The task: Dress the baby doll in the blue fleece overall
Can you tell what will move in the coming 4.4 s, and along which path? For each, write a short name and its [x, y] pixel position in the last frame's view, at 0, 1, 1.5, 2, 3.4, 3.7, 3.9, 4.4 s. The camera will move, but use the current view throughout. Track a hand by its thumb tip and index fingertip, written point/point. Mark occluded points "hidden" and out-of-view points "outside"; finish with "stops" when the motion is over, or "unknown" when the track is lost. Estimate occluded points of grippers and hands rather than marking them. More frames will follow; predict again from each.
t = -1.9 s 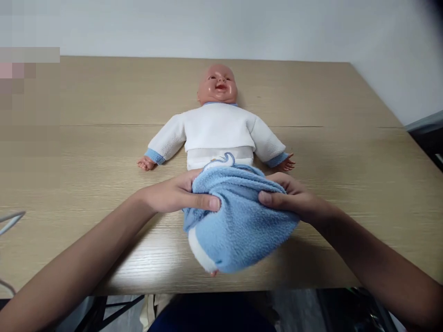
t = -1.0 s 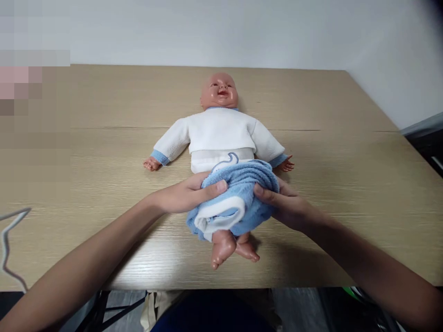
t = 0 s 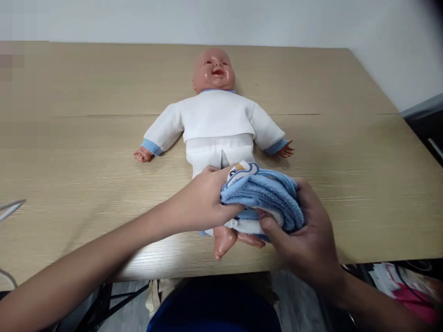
blue fleece overall: [258, 196] [260, 222] [258, 215] [262, 208] [255, 209] [255, 201] [251, 194] [247, 193]
left hand: [238, 202]/[240, 197] [245, 220]/[272, 187] [248, 227]/[272, 171] [238, 213]/[272, 172] [231, 228]/[269, 183] [250, 219]/[258, 193] [260, 216]/[261, 199] [238, 202]/[237, 180]
right hand: [253, 207]/[263, 187] [257, 237]/[265, 220] [247, 246]/[261, 220] [269, 235]/[271, 211] unknown

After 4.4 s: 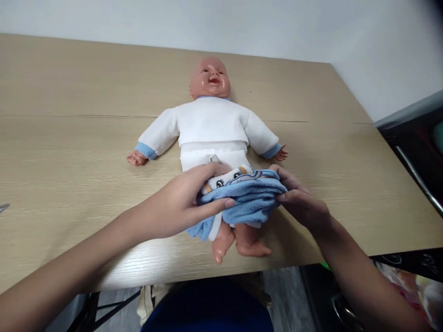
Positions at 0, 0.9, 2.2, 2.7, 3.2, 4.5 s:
blue fleece overall: [242, 196] [216, 178] [230, 155] [227, 163] [227, 161] [223, 160]
baby doll in white top: [213, 141] [213, 141] [221, 116] [221, 121] [220, 123] [212, 133]
left hand: [235, 205]/[234, 184] [182, 158]/[177, 161] [188, 140]/[188, 146] [187, 131]/[193, 132] [174, 132]/[172, 141] [185, 121]/[183, 132]
right hand: [275, 197]/[270, 185] [242, 145]/[246, 151] unknown

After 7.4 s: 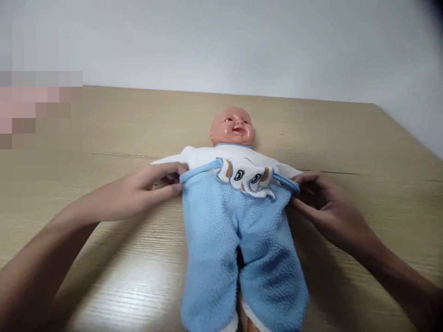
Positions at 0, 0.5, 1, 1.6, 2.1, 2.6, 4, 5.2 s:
blue fleece overall: [239, 231] [235, 233] [220, 213] [219, 229] [210, 233] [223, 223] [230, 218] [230, 234]
baby doll in white top: [235, 186] [235, 186] [245, 181] [242, 187] [236, 188] [230, 184] [231, 191] [231, 191]
left hand: [189, 188]/[192, 186] [179, 165]/[179, 174] [182, 173]/[187, 180] [182, 199]/[184, 208] [170, 169]/[162, 182] [179, 154]/[169, 162] [211, 147]/[206, 157] [250, 175]/[243, 158]
right hand: [286, 196]/[291, 189] [210, 149]/[213, 150] [176, 167]/[175, 163] [196, 164]/[181, 165] [191, 172]/[195, 166] [184, 157]/[180, 168] [210, 150]/[201, 146] [281, 209]/[273, 199]

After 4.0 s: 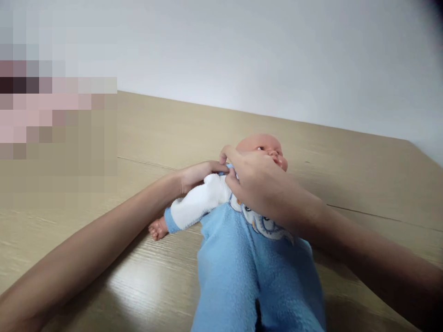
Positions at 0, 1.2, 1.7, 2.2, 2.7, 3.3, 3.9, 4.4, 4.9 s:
blue fleece overall: [256, 258] [254, 278] [250, 275] [257, 285] [263, 290] [249, 270] [247, 269] [247, 263] [252, 269]
baby doll in white top: [256, 217] [256, 217] [241, 215] [256, 219] [254, 219] [250, 218] [254, 222] [247, 218] [248, 214]
left hand: [239, 171]/[230, 179] [296, 220]/[282, 194] [324, 236]/[304, 222] [345, 268]/[349, 270] [376, 251]/[366, 250] [323, 215]/[318, 216] [308, 193]/[305, 191] [291, 186]/[293, 185] [305, 193]/[290, 183]
right hand: [238, 174]/[228, 168] [322, 261]/[306, 242] [344, 262]/[339, 228] [339, 231]/[372, 216] [326, 255]/[325, 242] [322, 221]/[317, 218] unknown

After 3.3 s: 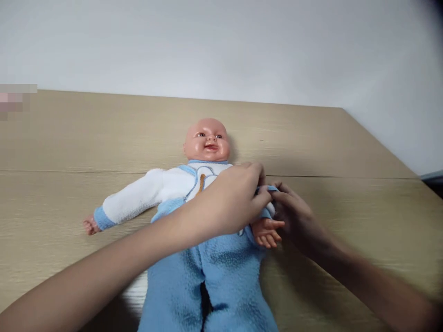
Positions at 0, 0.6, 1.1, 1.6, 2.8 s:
blue fleece overall: [204, 254] [205, 252] [205, 247] [206, 252] [213, 256]
left hand: [264, 186]/[261, 188] [252, 169]/[251, 168] [238, 166]/[241, 164] [245, 169]/[235, 163] [197, 166]/[200, 164]

